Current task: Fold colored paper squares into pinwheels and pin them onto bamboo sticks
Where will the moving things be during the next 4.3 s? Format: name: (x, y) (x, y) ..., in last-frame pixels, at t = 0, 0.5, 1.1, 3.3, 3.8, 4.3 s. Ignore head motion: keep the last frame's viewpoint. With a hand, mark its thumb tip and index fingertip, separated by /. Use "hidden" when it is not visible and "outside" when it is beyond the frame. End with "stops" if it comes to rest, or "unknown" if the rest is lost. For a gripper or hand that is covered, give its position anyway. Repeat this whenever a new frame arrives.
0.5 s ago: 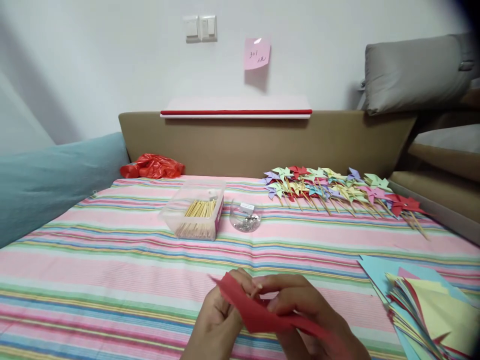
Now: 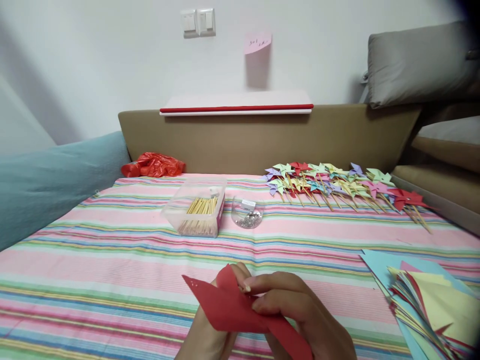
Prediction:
red paper pinwheel: (240, 311) (237, 313) (235, 317) (226, 347) (229, 348) (240, 351)
bamboo stick: (246, 289) (247, 293) (246, 295) (242, 325) (240, 333) (238, 320)
left hand: (249, 288)/(251, 288) (254, 290)/(255, 285) (242, 285)/(243, 300) (244, 316)/(231, 324) (239, 316)/(225, 328) (233, 308)/(230, 323)

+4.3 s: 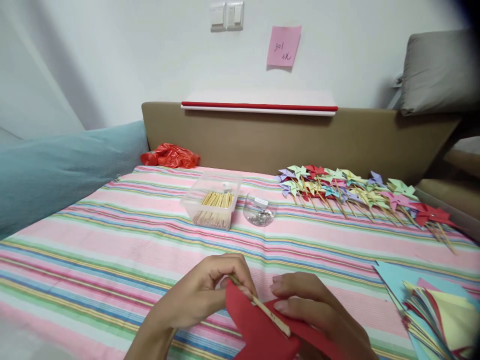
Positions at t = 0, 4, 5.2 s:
red paper pinwheel: (264, 330) (390, 189) (390, 189)
pale yellow paper square: (458, 318) outside outside
left hand: (255, 293)/(252, 305) outside outside
right hand: (287, 329)/(280, 310) (467, 354)/(441, 303) outside/(471, 327)

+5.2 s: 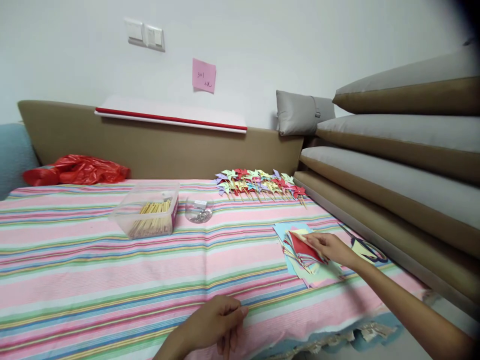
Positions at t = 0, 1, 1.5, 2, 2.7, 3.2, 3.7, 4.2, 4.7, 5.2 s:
pale yellow paper square: (309, 243) (212, 243) (217, 247) (200, 237) (211, 225) (215, 226) (215, 226) (214, 227) (216, 236) (224, 224)
left hand: (251, 306)/(238, 335) (209, 247)/(215, 251) (218, 241)/(221, 243) (201, 232)/(204, 231) (210, 227)/(212, 227) (216, 229)/(218, 230) (219, 230)/(217, 229) (217, 231)/(216, 233) (217, 238)/(215, 234) (224, 234)/(222, 230)
right hand: (306, 239)/(305, 244) (214, 231)/(212, 236) (221, 233)/(216, 228) (218, 232)/(220, 219) (220, 232)/(217, 234) (221, 231)/(221, 235) (221, 230)/(221, 235) (220, 230)/(223, 231) (218, 236)/(216, 234) (225, 225)/(222, 221)

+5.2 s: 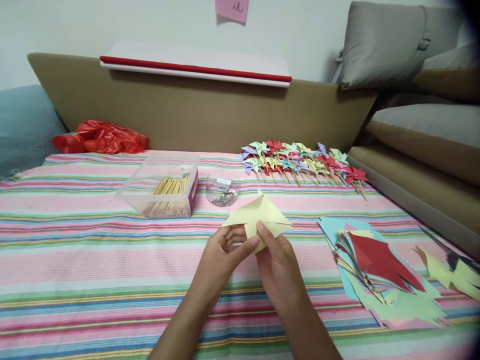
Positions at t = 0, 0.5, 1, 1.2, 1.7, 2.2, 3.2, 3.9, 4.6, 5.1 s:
pale yellow paper square: (257, 219) (251, 223) (229, 216) (230, 217) (238, 216) (242, 218) (244, 219) (244, 220) (250, 235) (260, 222)
left hand: (258, 236)/(252, 225) (246, 227)/(246, 237) (229, 218)/(229, 225) (228, 218)/(228, 226) (238, 223)/(236, 234) (244, 227)/(242, 237) (247, 230)/(245, 235) (244, 228)/(240, 236) (244, 237)/(236, 222) (257, 235)/(251, 229)
right hand: (259, 221)/(253, 213) (252, 224)/(247, 214) (264, 236)/(256, 230) (243, 243)/(238, 241) (249, 233)/(248, 235) (253, 230)/(251, 234) (252, 231)/(255, 234) (248, 233)/(267, 216) (249, 238)/(244, 227) (257, 228)/(256, 218)

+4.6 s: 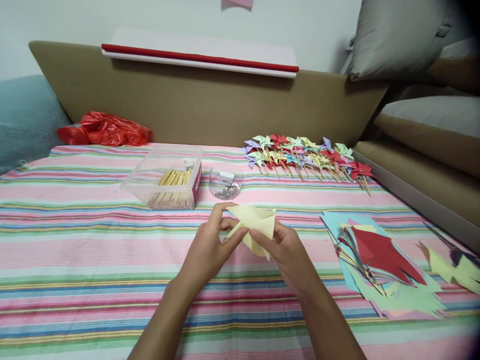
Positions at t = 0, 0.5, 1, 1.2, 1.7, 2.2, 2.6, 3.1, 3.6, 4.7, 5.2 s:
pale yellow paper square: (253, 226) (263, 213) (263, 215) (261, 213) (239, 212) (237, 210) (245, 214) (249, 217) (248, 215) (253, 226) (266, 213)
left hand: (247, 228)/(239, 213) (260, 225)/(254, 220) (255, 223)/(255, 221) (257, 224)/(254, 224) (234, 211)/(236, 217) (236, 212)/(234, 221) (244, 218)/(240, 228) (249, 219)/(245, 229) (248, 220)/(243, 230) (255, 228)/(246, 240) (259, 228)/(255, 217)
right hand: (253, 228)/(247, 219) (260, 219)/(259, 210) (259, 220)/(261, 220) (257, 220)/(255, 214) (265, 222)/(269, 207) (247, 229)/(242, 229) (252, 225)/(253, 228) (254, 224)/(257, 231) (251, 225)/(253, 230) (252, 230)/(247, 225) (269, 214)/(264, 210)

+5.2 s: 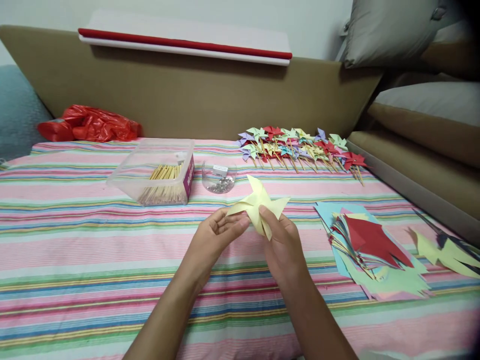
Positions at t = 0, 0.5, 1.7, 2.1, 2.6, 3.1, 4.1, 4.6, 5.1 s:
pale yellow paper square: (257, 205) (244, 210) (227, 206) (232, 207) (235, 209) (239, 209) (230, 220) (220, 216) (221, 215)
left hand: (250, 220)/(247, 209) (243, 211)/(243, 218) (229, 205)/(227, 215) (236, 210)/(236, 219) (240, 213)/(239, 223) (242, 214)/(237, 227) (220, 227)/(223, 236) (212, 223)/(210, 235) (214, 223)/(209, 236)
right hand: (260, 206)/(255, 202) (247, 212)/(241, 208) (238, 223)/(236, 223) (249, 215)/(246, 214) (248, 217)/(248, 216) (246, 217)/(250, 215) (217, 169)/(213, 171) (216, 186)/(219, 184) (215, 188)/(220, 185)

